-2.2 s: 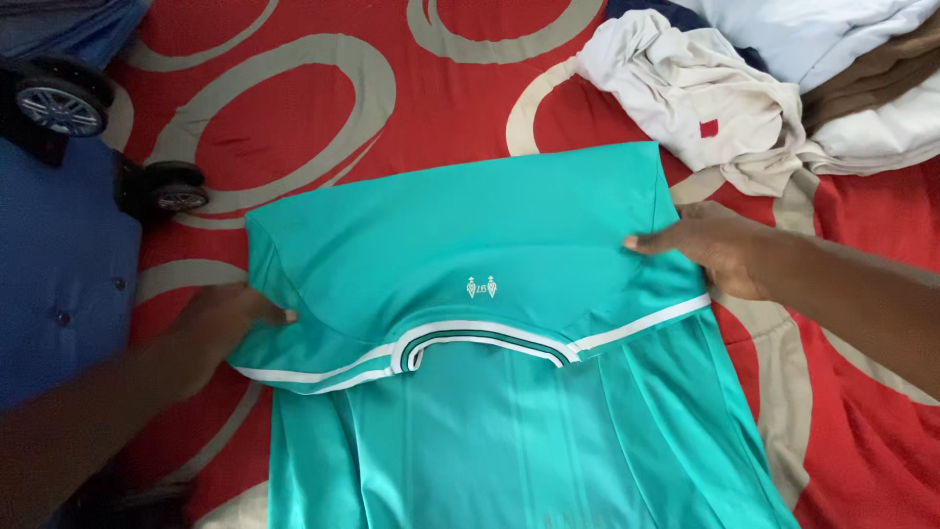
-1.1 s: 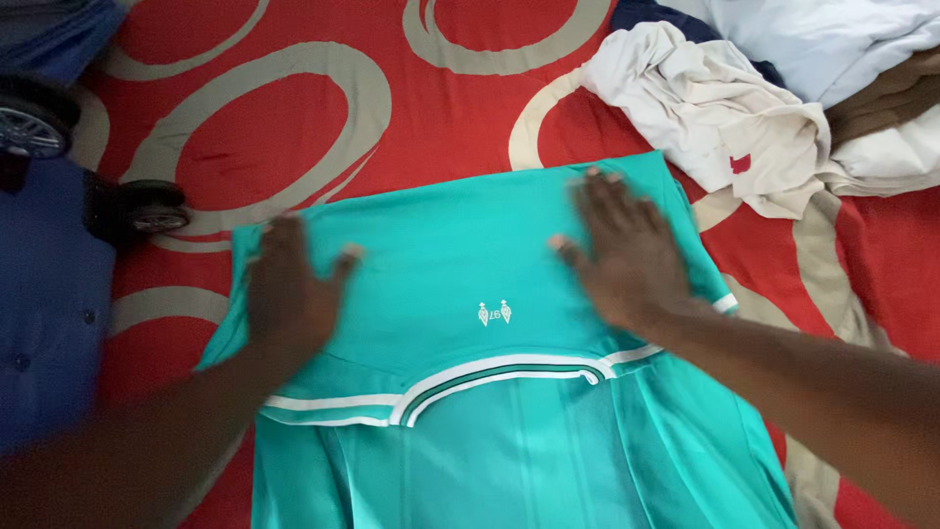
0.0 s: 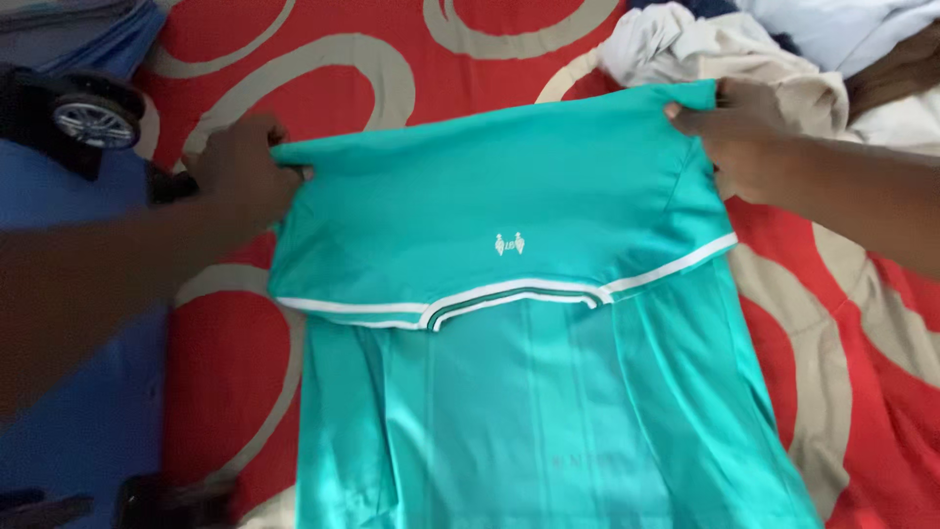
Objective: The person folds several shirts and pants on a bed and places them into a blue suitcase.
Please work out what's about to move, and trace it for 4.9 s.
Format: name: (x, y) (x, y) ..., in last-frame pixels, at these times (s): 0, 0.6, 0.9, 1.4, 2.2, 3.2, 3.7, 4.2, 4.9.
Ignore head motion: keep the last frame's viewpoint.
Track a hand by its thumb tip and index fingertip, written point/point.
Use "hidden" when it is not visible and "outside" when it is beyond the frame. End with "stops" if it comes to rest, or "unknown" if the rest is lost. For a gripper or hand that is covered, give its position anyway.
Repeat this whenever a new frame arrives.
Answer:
teal sports jersey: (521, 323) (502, 321) (507, 326) (507, 329) (524, 346) (511, 301) (519, 313) (509, 292) (517, 381)
left hand: (312, 172)/(280, 144) (344, 411)/(304, 413) (383, 427)/(334, 425) (251, 440)/(231, 452) (287, 334)/(291, 348) (324, 207)/(300, 224) (314, 170)/(290, 189) (280, 135)/(258, 123) (290, 503)/(295, 458)
right hand: (664, 111)/(675, 106) (673, 353)/(730, 301) (710, 383)/(749, 370) (786, 374)/(790, 385) (704, 261)/(724, 266) (665, 174)/(664, 143) (628, 154)/(661, 110) (648, 100)/(679, 62) (750, 450)/(744, 432)

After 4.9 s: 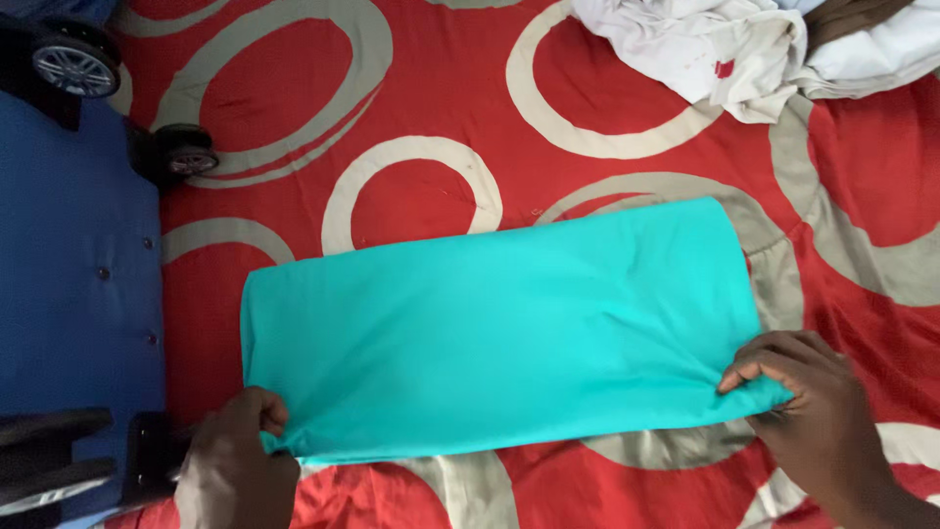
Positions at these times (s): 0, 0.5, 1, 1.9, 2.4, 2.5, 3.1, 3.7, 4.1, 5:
teal sports jersey: (507, 338) (517, 347) (509, 326) (543, 341) (622, 325) (636, 325) (631, 305) (649, 324) (651, 321) (526, 279)
left hand: (275, 458)/(279, 414) (394, 390)/(386, 307) (389, 312)/(325, 267) (442, 332)/(387, 279) (782, 349)/(722, 278) (807, 356)/(760, 304) (723, 395)/(685, 316) (735, 355)/(718, 254) (625, 309)/(527, 284) (385, 231)/(398, 224)
right hand: (742, 406)/(737, 387) (632, 354)/(636, 300) (612, 268)/(650, 204) (549, 345)/(570, 286) (727, 257)/(703, 279) (729, 259)/(718, 286) (706, 321)/(746, 281) (755, 245)/(778, 197) (735, 298)/(793, 306) (659, 204)/(626, 222)

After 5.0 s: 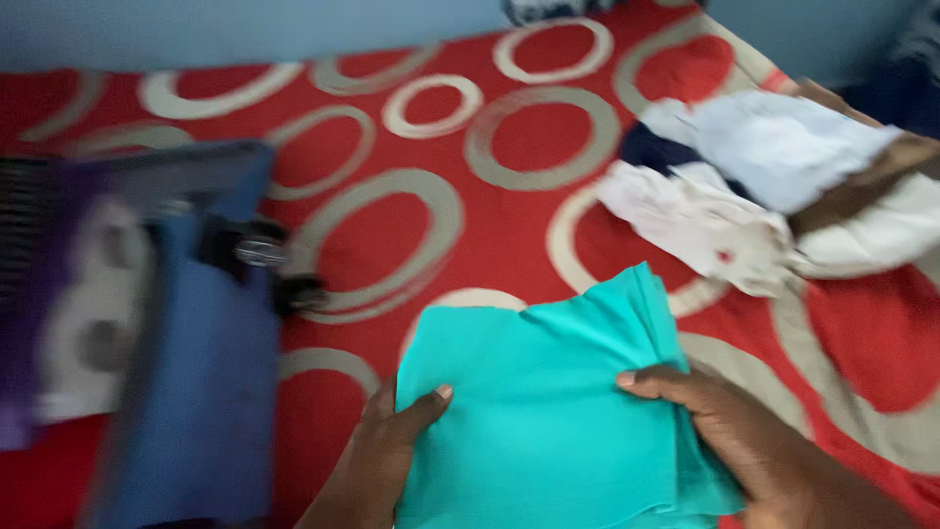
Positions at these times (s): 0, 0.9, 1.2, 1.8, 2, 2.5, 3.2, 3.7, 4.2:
teal sports jersey: (543, 419) (132, 507) outside outside outside outside (62, 497) (47, 500) (41, 511)
left hand: (448, 382)/(449, 370) outside/(23, 496) (1, 483)/outside outside outside outside outside outside outside/(14, 416)
right hand: (626, 377)/(610, 379) (227, 521)/(247, 416) outside/(130, 472) (24, 527)/(139, 405) outside outside/(104, 432) outside/(128, 441) outside/(86, 424) (88, 501)/(82, 414)

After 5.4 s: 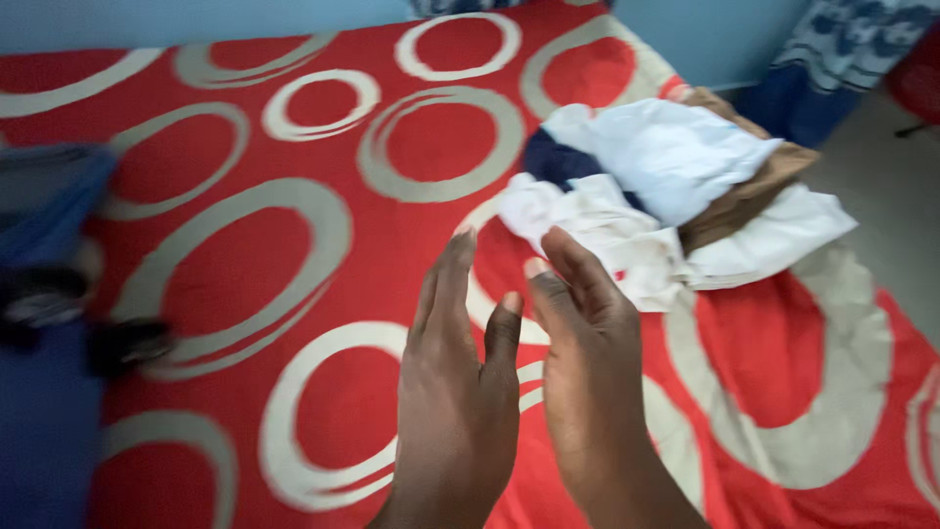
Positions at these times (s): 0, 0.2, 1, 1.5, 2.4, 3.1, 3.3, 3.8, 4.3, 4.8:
folded white shirt: (679, 154) (679, 154) (668, 158) (680, 153) (654, 155) (470, 369) (380, 469) outside outside outside
left hand: (509, 296)/(464, 234) (630, 270)/(579, 224) (642, 194)/(637, 201) (669, 174)/(640, 187) (594, 142)/(619, 145) (163, 297)/(287, 296) outside/(1, 325) unknown
right hand: (540, 267)/(549, 231) (663, 244)/(664, 223) (697, 199)/(703, 183) (709, 161)/(702, 166) (774, 112)/(711, 108) (610, 284)/(533, 298) (496, 370)/(435, 374) outside outside outside

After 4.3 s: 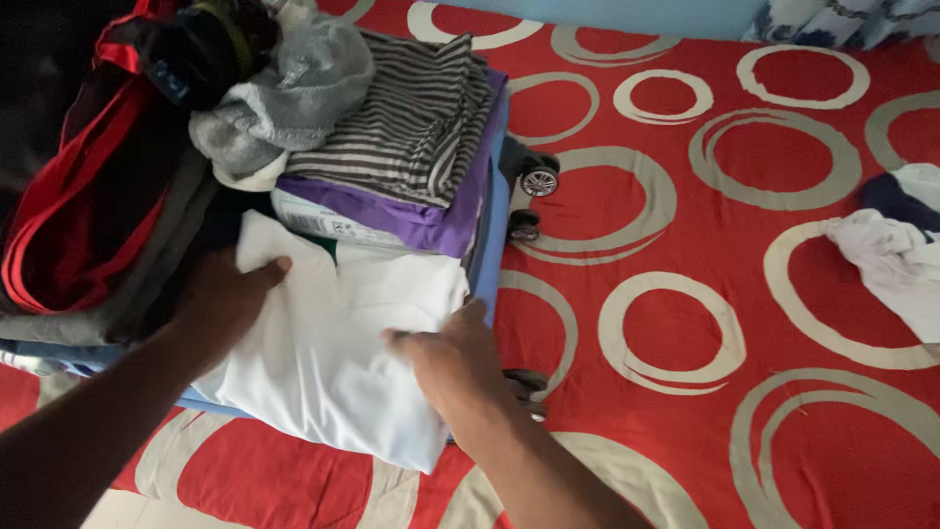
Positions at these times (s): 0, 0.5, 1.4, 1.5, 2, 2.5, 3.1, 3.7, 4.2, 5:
folded white shirt: (341, 345) (345, 337) (358, 316) (360, 320) (342, 314) (340, 321) (346, 321) hidden hidden hidden
left hand: (288, 263)/(269, 272) (306, 256)/(291, 263) (375, 358)/(299, 283) (367, 369)/(297, 293) (368, 390)/(294, 311) (380, 385)/(286, 295) (447, 341)/(374, 274) outside outside outside
right hand: (392, 334)/(459, 305) (418, 316)/(411, 280) (395, 376)/(439, 300) (403, 376)/(440, 298) (352, 361)/(364, 272) (385, 387)/(374, 282) (456, 383)/(458, 317) outside outside outside

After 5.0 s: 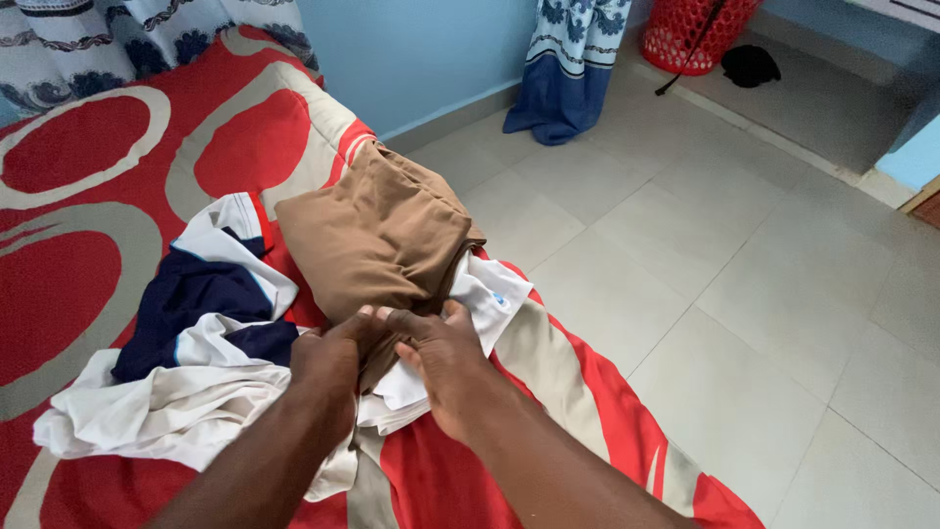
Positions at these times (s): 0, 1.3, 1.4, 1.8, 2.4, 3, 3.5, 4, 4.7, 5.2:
folded brown garment: (379, 242) (288, 345) (248, 393) outside outside outside stops
folded white garment: (477, 301) (477, 301) (477, 301) (477, 301) (477, 301) (477, 301) (421, 310) (431, 312) (268, 448) outside
left hand: (369, 308)/(367, 321) (192, 330)/(301, 313) (193, 330)/(293, 318) outside/(157, 487) outside outside (347, 401)/(324, 370) (367, 381)/(362, 386) (143, 489)/(209, 464) outside
right hand: (383, 310)/(424, 298) (344, 296)/(291, 293) (330, 354)/(277, 341) outside/(176, 513) outside outside (441, 352)/(459, 339) (443, 308)/(427, 288) (331, 446)/(336, 372) unknown

